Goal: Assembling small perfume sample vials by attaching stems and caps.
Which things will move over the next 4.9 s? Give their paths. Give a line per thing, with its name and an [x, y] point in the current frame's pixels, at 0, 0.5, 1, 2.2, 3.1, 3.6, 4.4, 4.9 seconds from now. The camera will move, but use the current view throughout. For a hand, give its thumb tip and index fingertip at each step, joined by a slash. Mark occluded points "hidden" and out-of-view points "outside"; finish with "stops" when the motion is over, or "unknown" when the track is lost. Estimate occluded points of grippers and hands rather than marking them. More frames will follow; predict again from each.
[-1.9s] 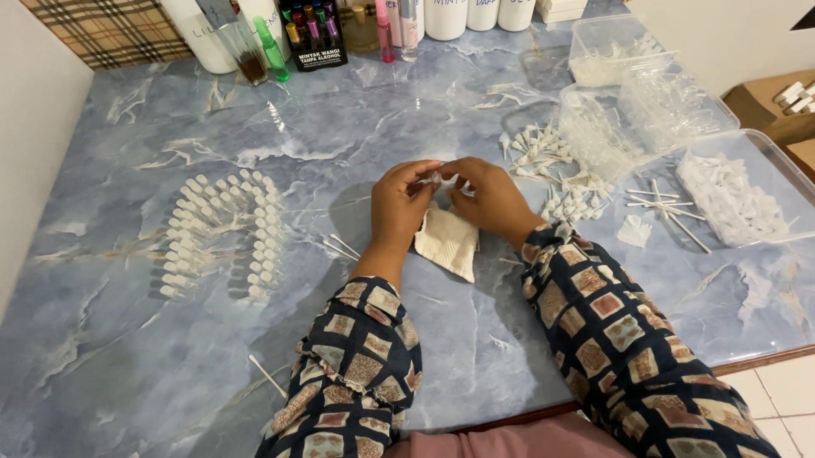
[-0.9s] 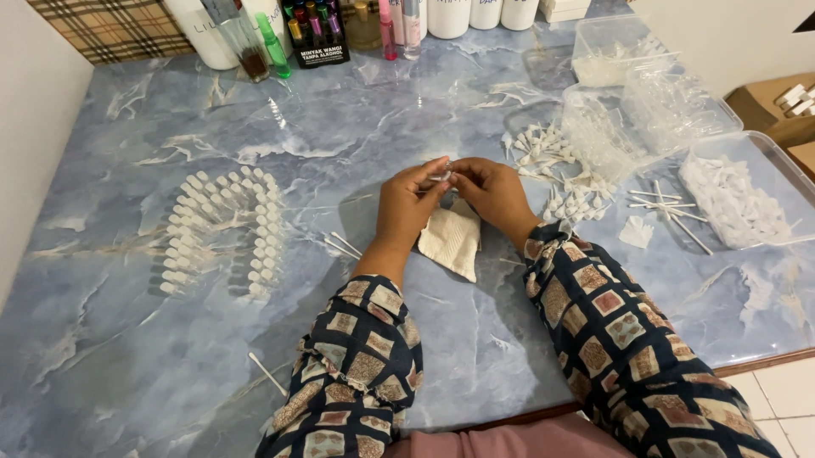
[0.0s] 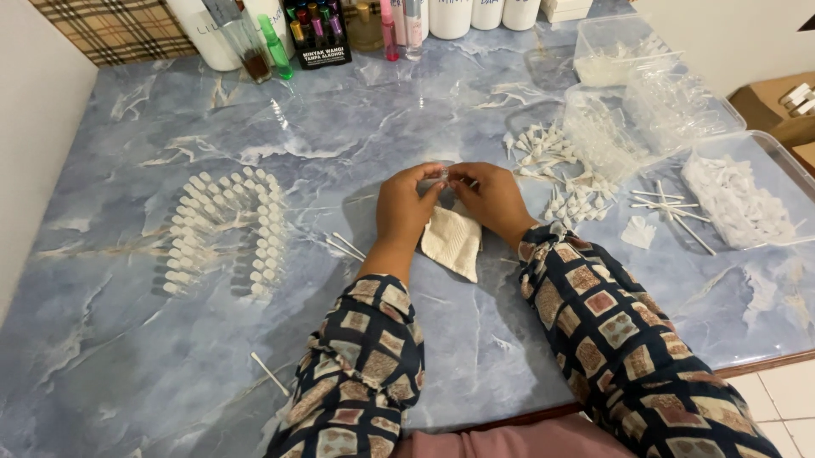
small clear sample vial: [444, 177] [444, 183] [441, 180] hidden hidden [496, 147] [436, 185] [450, 194]
thin white stem: hidden hidden hidden hidden [544, 120] [505, 137] [448, 183] [453, 188]
left hand: [444, 185]/[442, 166] [435, 191]/[439, 173] [438, 192]/[433, 163] [531, 144]/[538, 133] [539, 136]/[545, 128] [497, 151]/[503, 137] [437, 189]/[432, 171] [452, 202]/[453, 191]
right hand: [454, 182]/[450, 168] [452, 196]/[447, 176] [450, 197]/[452, 169] [546, 141]/[543, 128] [549, 129]/[560, 91] [508, 137]/[523, 110] [450, 196]/[450, 175] [457, 185]/[457, 170]

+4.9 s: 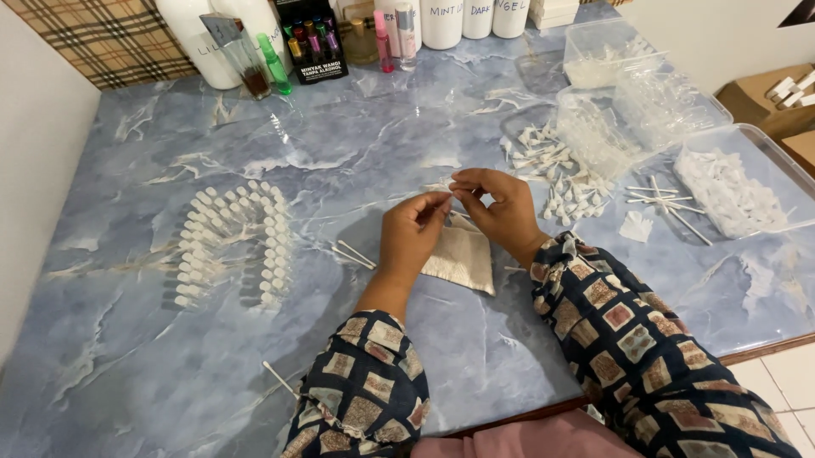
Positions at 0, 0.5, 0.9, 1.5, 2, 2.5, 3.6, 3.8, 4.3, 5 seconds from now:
small clear sample vial: [448, 198] [440, 194] [437, 196] [438, 188] [431, 189] [437, 188] stops
thin white stem: [451, 192] [449, 185] [441, 193] [417, 193] [415, 196] hidden hidden hidden hidden hidden
left hand: [451, 206]/[452, 196] [444, 203]/[437, 187] [438, 199]/[435, 180] [428, 194]/[431, 181] [422, 198]/[424, 180] [426, 203]/[430, 182] [435, 203]/[438, 185] stops
right hand: [455, 190]/[455, 175] [458, 190]/[457, 172] [448, 210]/[439, 185] [458, 203]/[451, 171] [468, 220]/[454, 190] [465, 198]/[452, 189] [458, 194]/[452, 195] stops

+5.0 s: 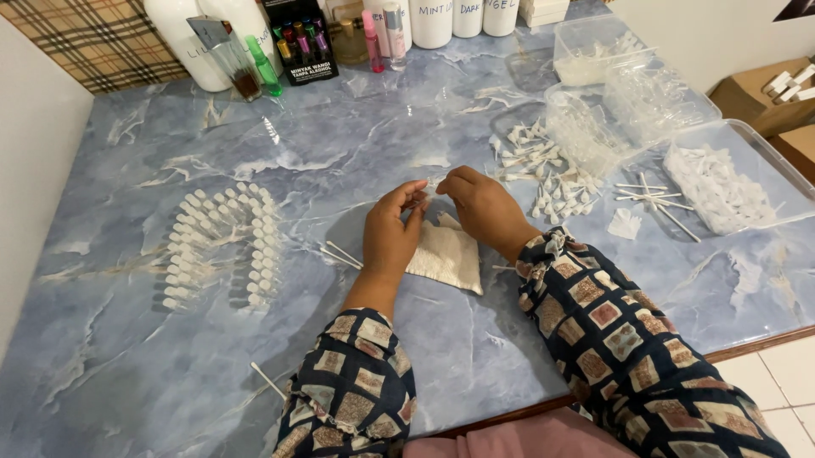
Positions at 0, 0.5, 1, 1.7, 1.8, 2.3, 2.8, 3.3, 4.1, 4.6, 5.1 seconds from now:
cream cloth: [444, 256] [444, 256] [440, 256] [443, 238] [443, 244] [447, 246] [448, 248] [446, 248] [447, 250] [447, 241] [449, 249]
small clear sample vial: [429, 187] [425, 189] [399, 193] [416, 199] [421, 202] [425, 205] [406, 194] [423, 200] [415, 202] [411, 203] [402, 197]
thin white stem: hidden hidden [387, 204] hidden hidden hidden [392, 196] [415, 203] [449, 204] [443, 202] [444, 217]
left hand: [426, 205]/[426, 180] [417, 203]/[426, 181] [400, 193]/[400, 180] [418, 202]/[414, 190] [423, 204]/[420, 191] [431, 206]/[428, 195] [404, 192]/[403, 173] [425, 208]/[420, 173] [412, 217]/[421, 198] [408, 210]/[414, 192] [405, 196]/[406, 178]
right hand: [452, 189]/[444, 194] [460, 189]/[454, 192] [432, 236]/[429, 220] [437, 208]/[431, 187] [434, 214]/[430, 198] [434, 212]/[434, 202] [428, 224]/[429, 207] [433, 206]/[430, 193] [438, 211]/[435, 200] [437, 210]/[433, 195] [437, 223]/[439, 215]

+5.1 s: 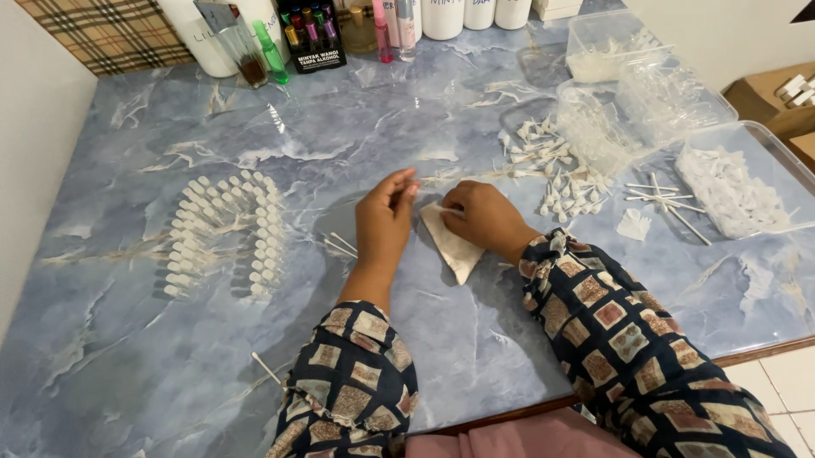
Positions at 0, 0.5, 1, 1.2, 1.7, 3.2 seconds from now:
small clear sample vial: [410, 188] [431, 186] [438, 186] [441, 186] [447, 186] [445, 180]
thin white stem: [451, 210] [438, 185] hidden hidden hidden hidden
left hand: [413, 188]/[415, 169] [436, 199]/[430, 170] [441, 197]/[435, 166] [443, 196]/[441, 176] [447, 197]/[446, 184] [445, 186]/[448, 173]
right hand: [444, 216]/[446, 208] [437, 190]/[435, 184] [460, 167]/[454, 149] [457, 178]/[450, 153] [455, 186]/[448, 175] [446, 195]/[444, 164]

